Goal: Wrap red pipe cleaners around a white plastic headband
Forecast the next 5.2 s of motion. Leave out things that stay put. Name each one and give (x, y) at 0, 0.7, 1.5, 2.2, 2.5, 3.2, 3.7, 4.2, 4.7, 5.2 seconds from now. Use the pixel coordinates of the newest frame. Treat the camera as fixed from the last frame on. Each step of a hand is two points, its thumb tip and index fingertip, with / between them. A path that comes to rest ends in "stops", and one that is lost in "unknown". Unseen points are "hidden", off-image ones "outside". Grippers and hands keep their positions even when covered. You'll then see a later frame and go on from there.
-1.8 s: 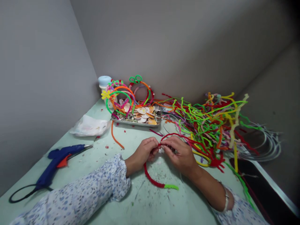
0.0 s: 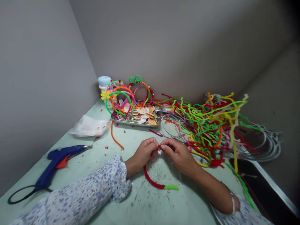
red pipe cleaner: (190, 146) (188, 138) (167, 156) (168, 157) (171, 157) (171, 157) (193, 169) (193, 179) (190, 180) (193, 169)
right hand: (163, 146)/(160, 148) (163, 144)/(161, 148) (162, 145)/(166, 153) (163, 145)/(166, 152) (164, 145)/(164, 145) (170, 151)/(164, 146) (166, 151)/(163, 146) (165, 147)/(160, 145) (166, 150)/(160, 148) (165, 148)/(162, 148)

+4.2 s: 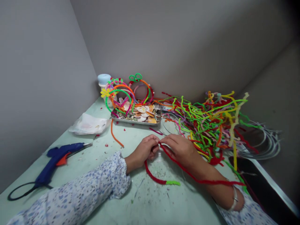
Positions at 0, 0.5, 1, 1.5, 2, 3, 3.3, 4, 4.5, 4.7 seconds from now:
red pipe cleaner: (192, 177) (189, 178) (192, 167) (194, 156) (189, 138) (186, 131) (185, 132) (186, 139) stops
right hand: (164, 145)/(159, 143) (165, 148)/(159, 146) (165, 146)/(161, 146) (165, 142)/(163, 144) (164, 141)/(164, 146) (164, 141)/(166, 141) (164, 144)/(161, 142) stops

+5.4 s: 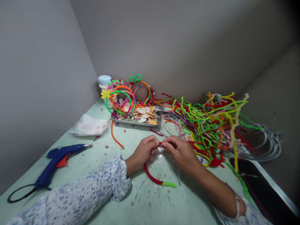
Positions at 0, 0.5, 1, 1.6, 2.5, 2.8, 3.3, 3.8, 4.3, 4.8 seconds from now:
red pipe cleaner: (191, 142) (195, 146) (166, 155) (167, 157) (177, 167) (177, 171) (175, 166) (164, 156) (170, 160) (171, 160)
right hand: (165, 143)/(162, 145) (164, 143)/(163, 145) (163, 143)/(164, 149) (164, 142)/(168, 152) (165, 142)/(164, 142) (165, 144)/(162, 144) (166, 145)/(162, 144) (164, 148)/(160, 144) (167, 148)/(160, 146) (167, 147)/(162, 146)

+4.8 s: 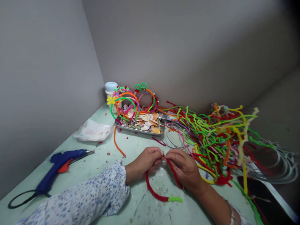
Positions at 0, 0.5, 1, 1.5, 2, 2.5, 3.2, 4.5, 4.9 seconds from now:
red pipe cleaner: (174, 174) (176, 169) (174, 170) (180, 164) (183, 163) (184, 162) (190, 163) (186, 145) (188, 146)
right hand: (170, 159)/(165, 158) (170, 156)/(167, 156) (170, 156)/(164, 154) (167, 153)/(166, 157) (167, 154)/(167, 159) (167, 154)/(168, 159) (170, 149)/(168, 156) (168, 155)/(165, 152) (169, 155)/(165, 153)

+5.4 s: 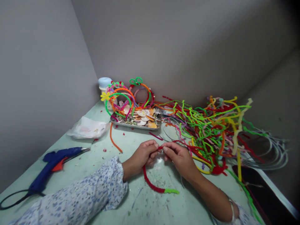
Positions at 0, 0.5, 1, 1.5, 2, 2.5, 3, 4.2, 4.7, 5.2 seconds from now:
red pipe cleaner: (186, 144) (186, 145) (189, 147) (190, 149) (190, 150) (162, 154) (163, 156) (164, 161) (169, 173) (173, 167)
right hand: (164, 147)/(161, 148) (164, 147)/(162, 148) (164, 146)/(162, 151) (164, 146)/(164, 154) (164, 146)/(166, 156) (164, 146)/(165, 156) (166, 148)/(163, 149) (164, 153)/(160, 147) (166, 152)/(160, 150) (164, 149)/(163, 148)

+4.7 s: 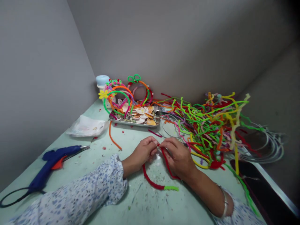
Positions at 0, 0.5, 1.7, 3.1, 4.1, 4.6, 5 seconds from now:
red pipe cleaner: (168, 169) (172, 163) (177, 135) (176, 136) (177, 133) (186, 142) (190, 143)
right hand: (165, 149)/(158, 147) (163, 146)/(161, 145) (162, 147)/(165, 151) (164, 150)/(163, 152) (162, 148)/(158, 143) (162, 147)/(159, 146) (162, 147)/(160, 148)

